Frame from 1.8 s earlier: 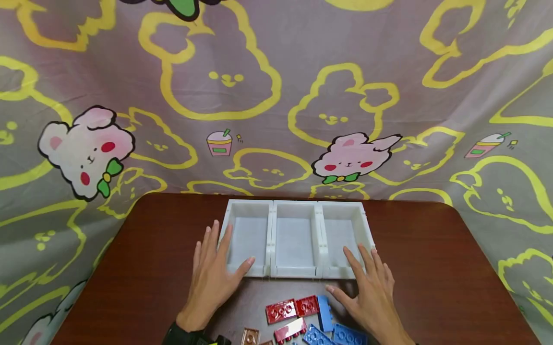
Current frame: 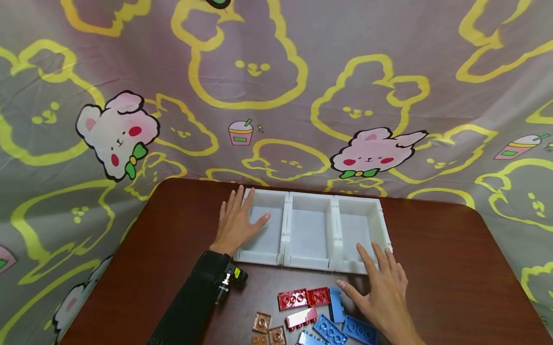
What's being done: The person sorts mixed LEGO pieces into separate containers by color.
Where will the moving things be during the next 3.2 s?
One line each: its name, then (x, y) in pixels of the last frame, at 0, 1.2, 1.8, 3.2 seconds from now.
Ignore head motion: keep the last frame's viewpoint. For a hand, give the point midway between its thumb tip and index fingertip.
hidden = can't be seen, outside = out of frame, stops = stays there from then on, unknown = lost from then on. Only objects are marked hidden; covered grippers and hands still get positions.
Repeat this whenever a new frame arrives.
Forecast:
right hand: (344, 264) (346, 267) (346, 271) (308, 275)

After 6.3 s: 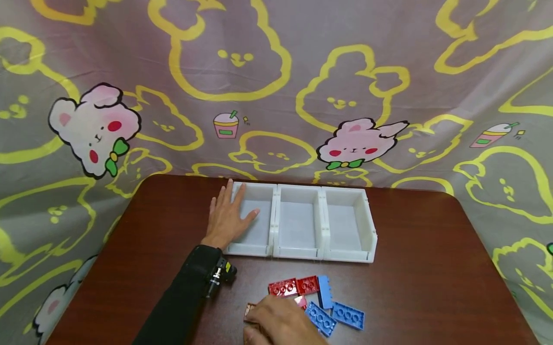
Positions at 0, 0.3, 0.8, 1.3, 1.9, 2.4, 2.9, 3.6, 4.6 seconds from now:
blue 2x4 LEGO brick: (348, 315) (348, 314) (348, 312) (348, 299) (350, 285) (350, 269) stops
blue 2x4 LEGO brick: (325, 291) (325, 291) (325, 291) (325, 291) (325, 291) (325, 291) (325, 290) (341, 297) (351, 284)
right hand: (238, 328) (321, 293) (335, 308) (341, 300) (338, 303) (339, 285) (325, 287) (343, 291) (343, 297)

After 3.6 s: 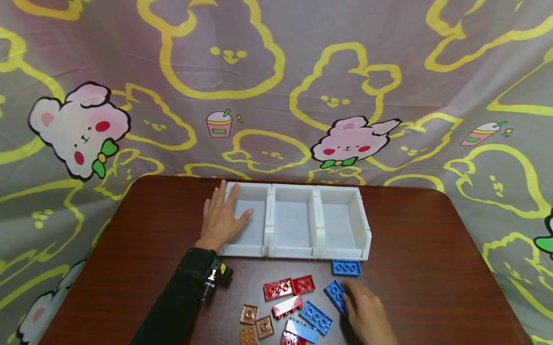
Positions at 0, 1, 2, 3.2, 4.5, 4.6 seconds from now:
blue 2x4 LEGO brick: (337, 296) (347, 283) stops
blue 2x4 LEGO brick: (315, 317) (315, 317) (332, 311) (352, 297) stops
blue 2x4 LEGO brick: (302, 330) (302, 330) (302, 330) (301, 330) (350, 319) (352, 316)
right hand: (338, 289) (339, 295) (328, 325) (297, 340) (341, 337) (342, 331)

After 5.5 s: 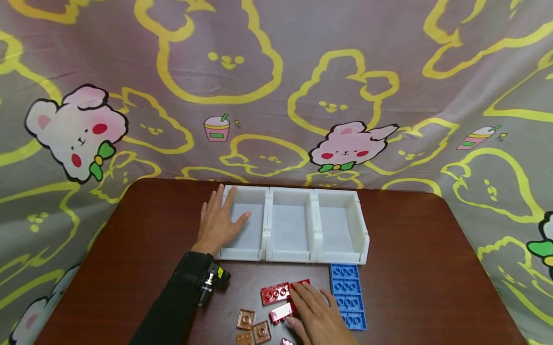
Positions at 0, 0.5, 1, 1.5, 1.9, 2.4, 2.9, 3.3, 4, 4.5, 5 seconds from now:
long red LEGO brick: (276, 293) (281, 283) (289, 271) stops
short red LEGO brick: (301, 286) (307, 280) (314, 270) (317, 274) (318, 274) (314, 270) stops
long red LEGO brick: (282, 312) (282, 312) (282, 312) (282, 312) (282, 312) (282, 312) (284, 310) (281, 312) (287, 285) stops
short red LEGO brick: (287, 342) (287, 342) (287, 342) (287, 342) (287, 342) (287, 342) (287, 342) (287, 342) (287, 342) (286, 341) (304, 318)
right hand: (283, 304) (278, 295) (284, 283) (288, 284) (288, 284) (286, 281) (272, 332) (272, 324) (285, 296) (279, 330) unknown

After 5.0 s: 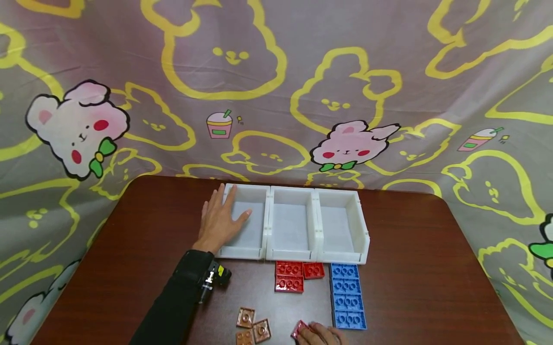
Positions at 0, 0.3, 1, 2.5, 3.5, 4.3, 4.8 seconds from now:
short red LEGO brick: (304, 317) (314, 303) (312, 292) (313, 286) stops
brown square LEGO brick: (245, 317) (245, 317) (245, 317) (243, 317) (253, 268) stops
brown square LEGO brick: (261, 331) (261, 331) (261, 331) (261, 331) (261, 331) (258, 328) (250, 292)

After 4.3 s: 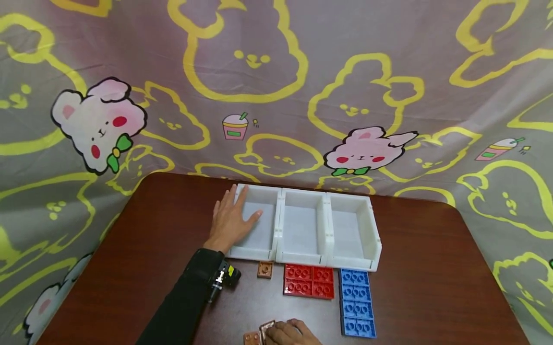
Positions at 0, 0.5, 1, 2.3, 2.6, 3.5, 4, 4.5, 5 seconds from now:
brown square LEGO brick: (267, 330) (259, 293) (261, 283) stops
brown square LEGO brick: (252, 338) (252, 338) (252, 338) (250, 320) (254, 303) (258, 302) stops
right hand: outside (246, 318) (256, 300) (243, 329) (253, 313) (344, 215) (350, 208) stops

